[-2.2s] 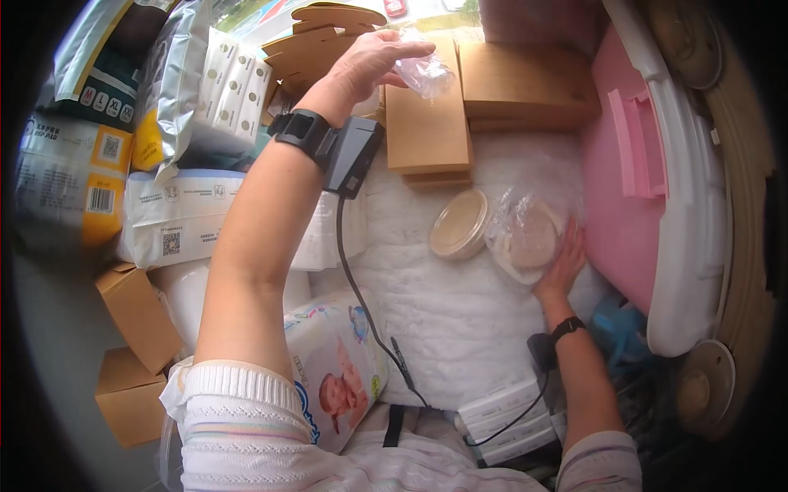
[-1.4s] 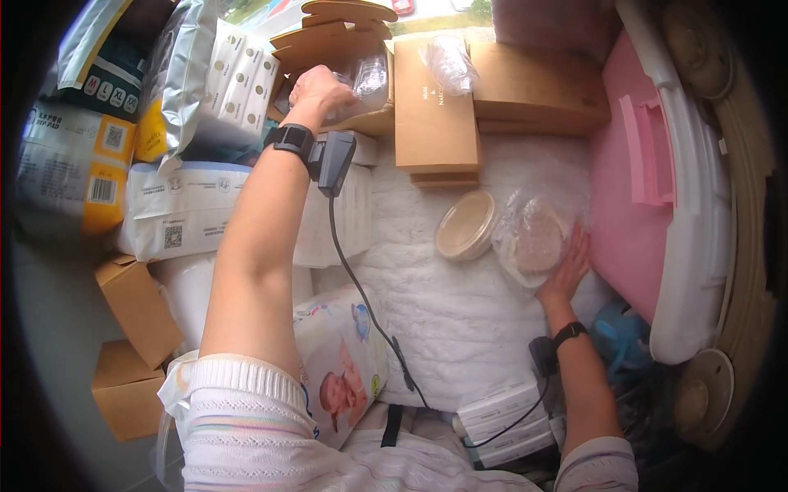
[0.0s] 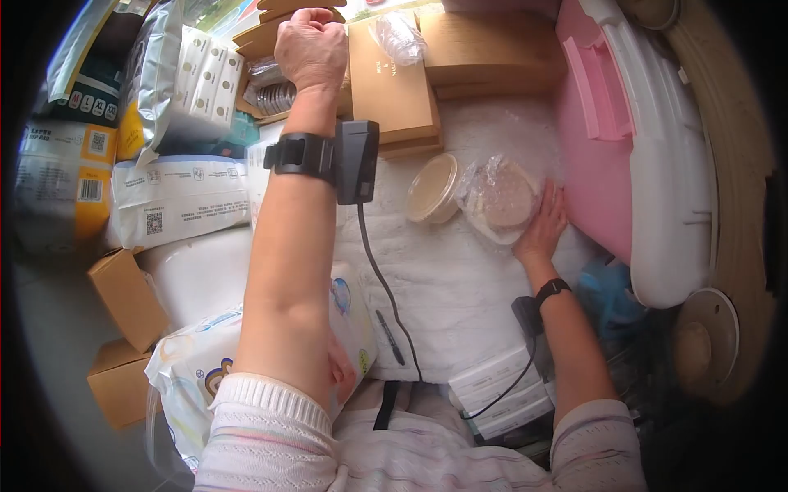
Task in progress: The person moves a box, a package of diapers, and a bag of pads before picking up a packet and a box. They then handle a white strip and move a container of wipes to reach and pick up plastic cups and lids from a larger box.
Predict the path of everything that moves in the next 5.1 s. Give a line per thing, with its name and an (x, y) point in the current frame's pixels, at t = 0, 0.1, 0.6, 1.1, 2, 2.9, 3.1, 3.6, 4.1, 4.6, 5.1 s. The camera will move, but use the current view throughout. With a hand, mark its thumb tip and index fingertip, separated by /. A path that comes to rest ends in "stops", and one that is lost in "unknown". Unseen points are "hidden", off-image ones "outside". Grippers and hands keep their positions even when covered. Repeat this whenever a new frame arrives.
plastic-wrapped pack of small clear cups: (262, 69) (262, 69) (262, 69) (262, 69) (262, 69) (270, 65) (273, 62) (275, 69) (287, 76) (288, 69) outside
stack of beige paper bowls: (433, 188) (433, 188) (427, 187) (299, 73) (290, 82) (296, 82) (297, 81) (301, 73) (294, 64) (300, 61) (287, 61)
left hand: (329, 33)/(329, 23) (402, 87)/(406, 76) (406, 192)/(404, 184) (287, 60)/(279, 42) (264, 86)/(266, 81) (276, 69)/(280, 61) (275, 66)/(271, 60) (272, 53)/(269, 56) (267, 53)/(275, 52) (280, 43)/(277, 43) outside

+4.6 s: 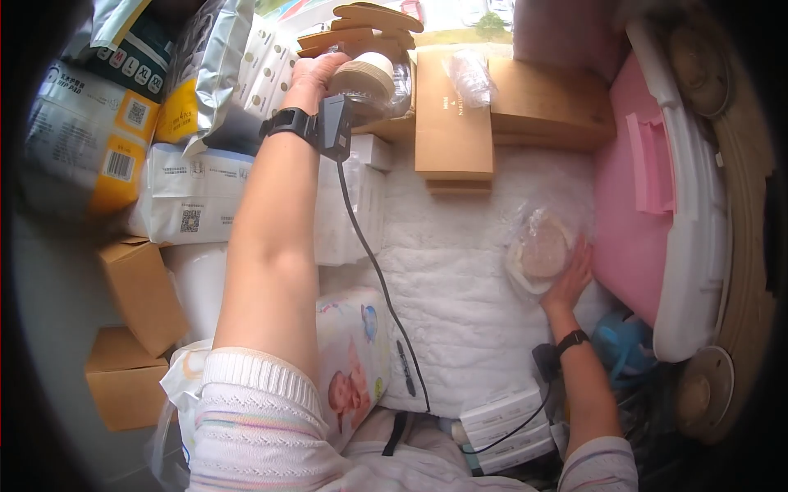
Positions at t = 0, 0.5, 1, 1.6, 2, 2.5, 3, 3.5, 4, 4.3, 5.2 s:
plastic-wrapped pack of small clear cups: (348, 85) (516, 13) (527, 52) (511, 65) stops
stack of beige paper bowls: (366, 80) (357, 78) (357, 78) (359, 74) (345, 76) (358, 82) (356, 87) (354, 94) stops
clear round plastic lids: hidden (363, 108) (363, 108) (363, 108) (363, 108) (363, 108) (363, 108) (353, 106) (308, 71) (313, 73) (382, 77)
left hand: (347, 56)/(341, 55) (498, 42)/(487, 25) (525, 48)/(499, 30) (361, 78)/(356, 77) (322, 61)/(327, 56) (353, 78)/(336, 86) (362, 81)/(341, 87) (346, 101)/(347, 94) (290, 72)/(286, 73) (301, 78)/(302, 76) (424, 82)/(426, 78)

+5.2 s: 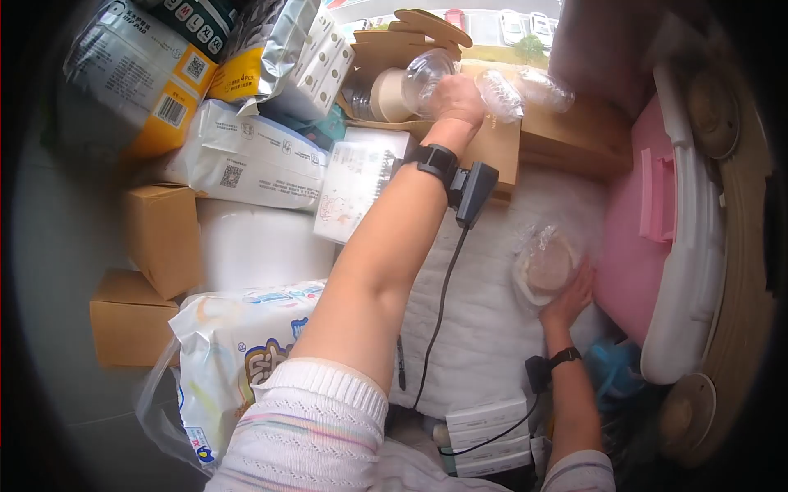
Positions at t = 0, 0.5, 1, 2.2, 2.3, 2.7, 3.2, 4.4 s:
stack of beige paper bowls: (392, 95) (399, 93) (387, 57) (543, 193) stops
clear round plastic lids: (427, 81) (444, 97) (444, 97) (376, 78) (377, 79) (407, 75) (403, 85) (395, 96)
left hand: (465, 93)/(467, 90) (405, 87)/(373, 77) (400, 49)/(375, 45) (373, 73)/(368, 72) (371, 79)/(369, 80) (399, 71)/(400, 66) (391, 70)/(394, 79) (399, 91)/(384, 91)

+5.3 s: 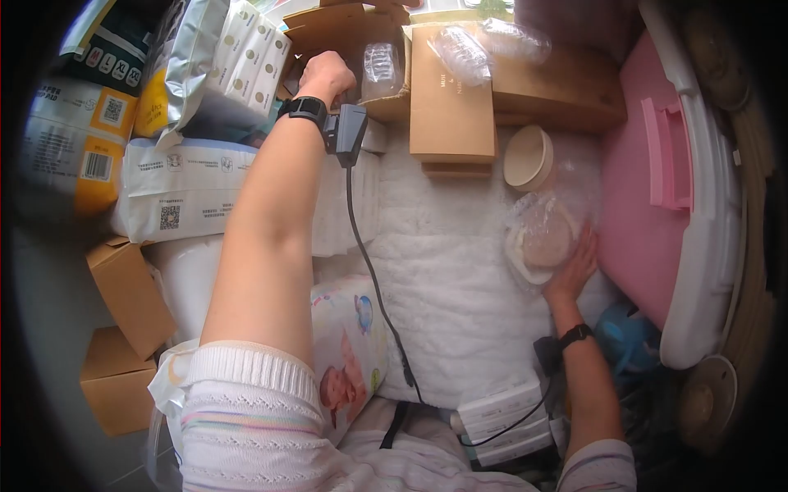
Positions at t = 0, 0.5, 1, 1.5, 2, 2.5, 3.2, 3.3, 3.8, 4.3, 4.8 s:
stack of beige paper bowls: (529, 157) (529, 157) (529, 157) (529, 157) (529, 157) (541, 171) (339, 60) (347, 58) (341, 68) (346, 71) (339, 69)
left hand: (344, 81)/(340, 80) (365, 85)/(361, 84) (365, 90)/(360, 89) (347, 91)/(340, 76) (334, 55)/(328, 59) (556, 160)/(548, 151) (345, 46)/(343, 30) (348, 43)/(340, 29) (319, 61)/(326, 56) (348, 63)/(332, 67) (353, 58)/(338, 30)

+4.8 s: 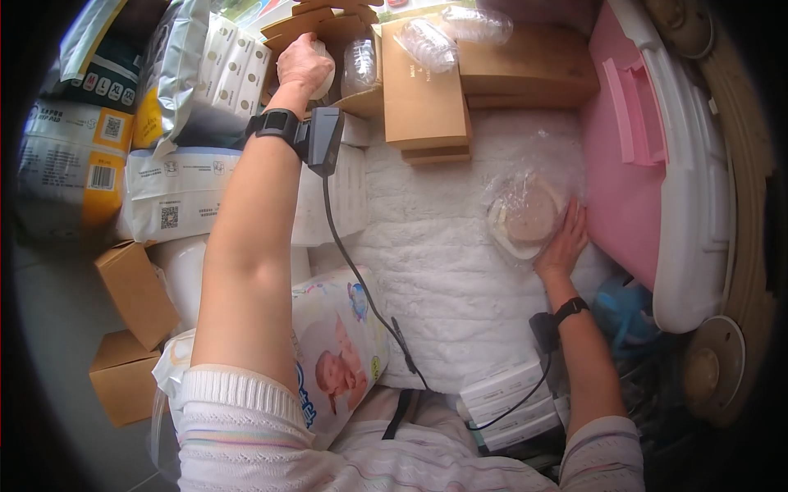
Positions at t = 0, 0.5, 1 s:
left hand: (327, 60)/(312, 35) (344, 70)/(338, 61) (356, 62)/(343, 61)

